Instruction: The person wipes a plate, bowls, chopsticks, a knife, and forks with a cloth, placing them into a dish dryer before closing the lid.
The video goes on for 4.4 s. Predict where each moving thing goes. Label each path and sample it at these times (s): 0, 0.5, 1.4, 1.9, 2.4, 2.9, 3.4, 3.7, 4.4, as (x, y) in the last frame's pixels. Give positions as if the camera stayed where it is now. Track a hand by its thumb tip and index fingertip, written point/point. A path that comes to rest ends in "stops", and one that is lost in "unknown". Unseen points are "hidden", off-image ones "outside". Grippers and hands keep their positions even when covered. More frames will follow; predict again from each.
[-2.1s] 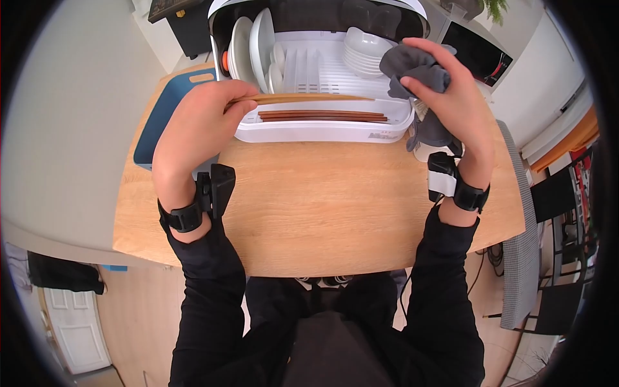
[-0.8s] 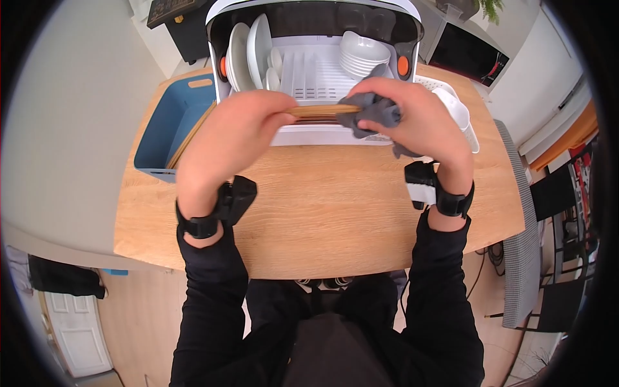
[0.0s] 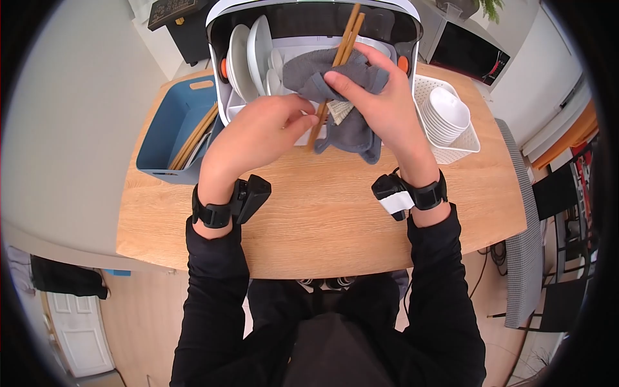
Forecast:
gray cloth: (339, 95) (335, 105) (326, 132) (327, 131) (374, 101) (360, 86) (415, 74) (433, 78) (399, 70)
pair of light wooden chopsticks: (336, 75) (316, 88) (269, 59) (283, 53) (276, 61) (328, 85) (337, 84) (321, 94) (332, 116)
left hand: (309, 115)/(303, 119) (308, 76)/(309, 69) (246, 35)/(251, 28) (302, 62)/(306, 65) (289, 59)/(294, 58) (331, 95)/(325, 104) (314, 98)/(313, 96) (313, 96)/(313, 91) (318, 119)/(317, 113)
right hand: (329, 78)/(340, 50) (310, 104)/(315, 69) (312, 137)/(305, 108) (317, 137)/(309, 106) (361, 93)/(356, 66) (360, 56)/(365, 26) (432, 40)/(435, 34) (441, 44)/(448, 33) (388, 61)/(393, 42)

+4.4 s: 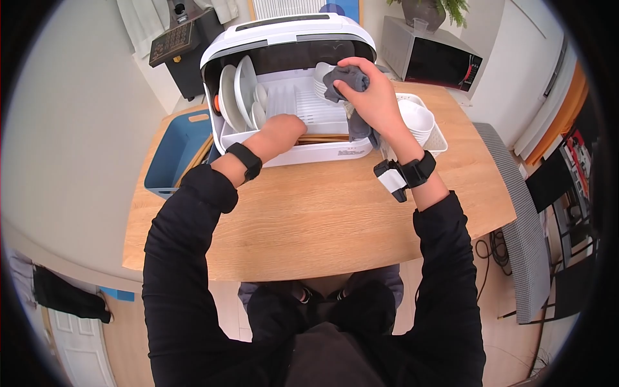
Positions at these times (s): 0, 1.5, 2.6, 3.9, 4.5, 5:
gray cloth: (348, 89) (346, 105) (341, 110) (305, 121) (328, 109) (305, 117)
pair of light wooden chopsticks: (308, 137) (293, 142) stops
pair of light wooden chopsticks: hidden (198, 156) (165, 130) (270, 126) (265, 122) (269, 126)
left hand: (296, 141)/(294, 136) (193, 165)/(190, 157) (163, 140)/(162, 136) (285, 130)/(286, 132) (257, 127)/(261, 119) (266, 129)/(273, 122)
right hand: (338, 84)/(341, 68) (338, 117)/(340, 99) (337, 108)/(338, 91) (303, 132)/(296, 114) (326, 113)/(319, 100) (300, 126)/(293, 105)

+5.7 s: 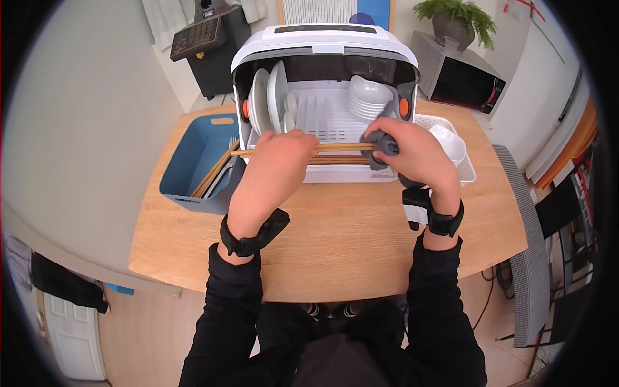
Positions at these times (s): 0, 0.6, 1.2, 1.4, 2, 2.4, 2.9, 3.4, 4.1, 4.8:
gray cloth: (382, 148) (363, 154) (373, 154) (362, 152) (352, 159) (340, 142) (383, 116) (359, 135) (366, 154) (385, 148)
pair of light wooden chopsticks: (317, 148) (317, 157) (330, 142) (324, 104) (318, 105) (343, 113) (323, 142) (292, 139) (322, 153) (344, 125)
left hand: (308, 152)/(311, 148) (310, 158)/(320, 155) (310, 140)/(310, 120) (302, 123)/(287, 103) (317, 132)/(309, 138) (324, 143)/(324, 140) (311, 152)/(304, 155) (302, 149)/(311, 144) (325, 157)/(321, 149) (347, 140)/(341, 131)
right hand: (379, 153)/(373, 136) (361, 167)/(354, 142) (370, 163)/(364, 146) (356, 147)/(353, 128) (338, 154)/(337, 128) (339, 121)/(334, 99) (389, 87)/(394, 73) (349, 129)/(344, 100) (357, 169)/(345, 142) (378, 147)/(375, 130)

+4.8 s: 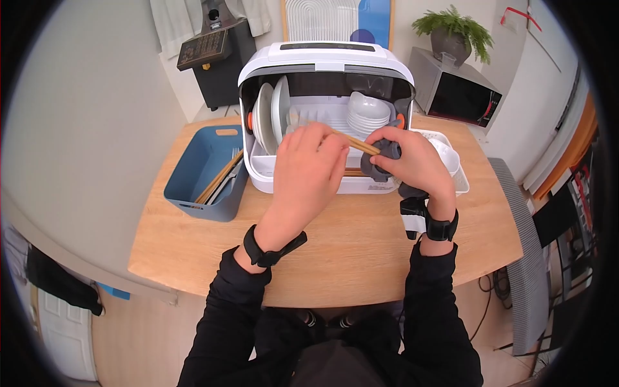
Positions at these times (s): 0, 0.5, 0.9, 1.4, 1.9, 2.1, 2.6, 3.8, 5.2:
gray cloth: (381, 160) (358, 170) (387, 164) (405, 145) (414, 141) (404, 142) (400, 144) (381, 149) (368, 164)
pair of light wooden chopsticks: (343, 138) (322, 118) (317, 114) (338, 152) (340, 168) (339, 169) (336, 170) (330, 169) hidden
left hand: (346, 151)/(341, 144) (337, 136)/(339, 139) (324, 130)/(326, 127) (324, 160)/(333, 152) (342, 170)/(344, 169) (345, 168)/(345, 166) (335, 165)/(335, 167) (210, 158)/(206, 156) (213, 181)/(207, 177)
right hand: (375, 159)/(371, 143) (343, 171)/(341, 147) (381, 166)/(379, 148) (400, 144)/(402, 128) (409, 138)/(412, 121) (398, 140)/(402, 122) (397, 142)/(400, 124) (374, 148)/(375, 129) (360, 171)/(360, 136)

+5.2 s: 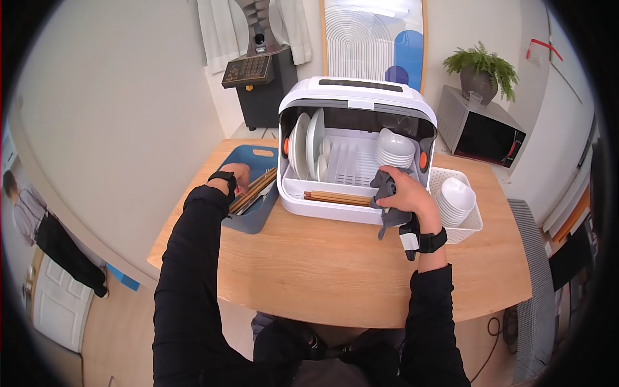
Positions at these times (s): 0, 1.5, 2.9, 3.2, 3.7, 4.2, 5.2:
gray cloth: (388, 196) (392, 184) (376, 196) (382, 191) (379, 195) (379, 190) (420, 166)
pair of light wooden chopsticks: (251, 189) (249, 157) (351, 192) (338, 178) (348, 186) (347, 186) (322, 167)
left hand: (245, 195)/(239, 191) (236, 168)/(245, 159) (347, 196)/(348, 188) (334, 182)/(335, 175) (340, 189)/(343, 183) (340, 190)/(345, 184) (293, 172)/(296, 164)
right hand: (380, 203)/(383, 170) (390, 192)/(394, 156) (381, 200)/(377, 183) (387, 194)/(382, 179) (377, 205)/(376, 182) (385, 194)/(378, 181) (413, 180)/(422, 153)

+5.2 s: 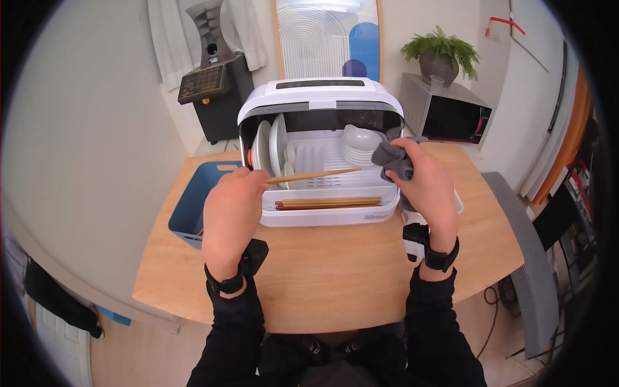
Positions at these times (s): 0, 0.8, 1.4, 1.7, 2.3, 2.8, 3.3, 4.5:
gray cloth: (393, 161) (352, 188) (357, 178) (369, 167) (397, 150) (382, 158) (380, 160) (350, 183)
pair of light wooden chopsticks: (290, 178) (351, 160) (359, 156) (359, 166) (334, 161) (350, 169) (351, 168) hidden
left hand: (260, 187)/(262, 178) (332, 183)/(332, 161) (342, 185)/(332, 174) (342, 187)/(342, 176) (318, 176)/(318, 167) (335, 181)/(333, 171) (334, 187)/(335, 174) (323, 189)/(325, 180)
right hand: (388, 176)/(394, 147) (337, 175)/(346, 151) (353, 154)/(354, 140) (373, 141)/(370, 132) (416, 122)/(402, 115) (392, 131)/(390, 119) (387, 136)/(389, 118) (351, 190)/(340, 179)

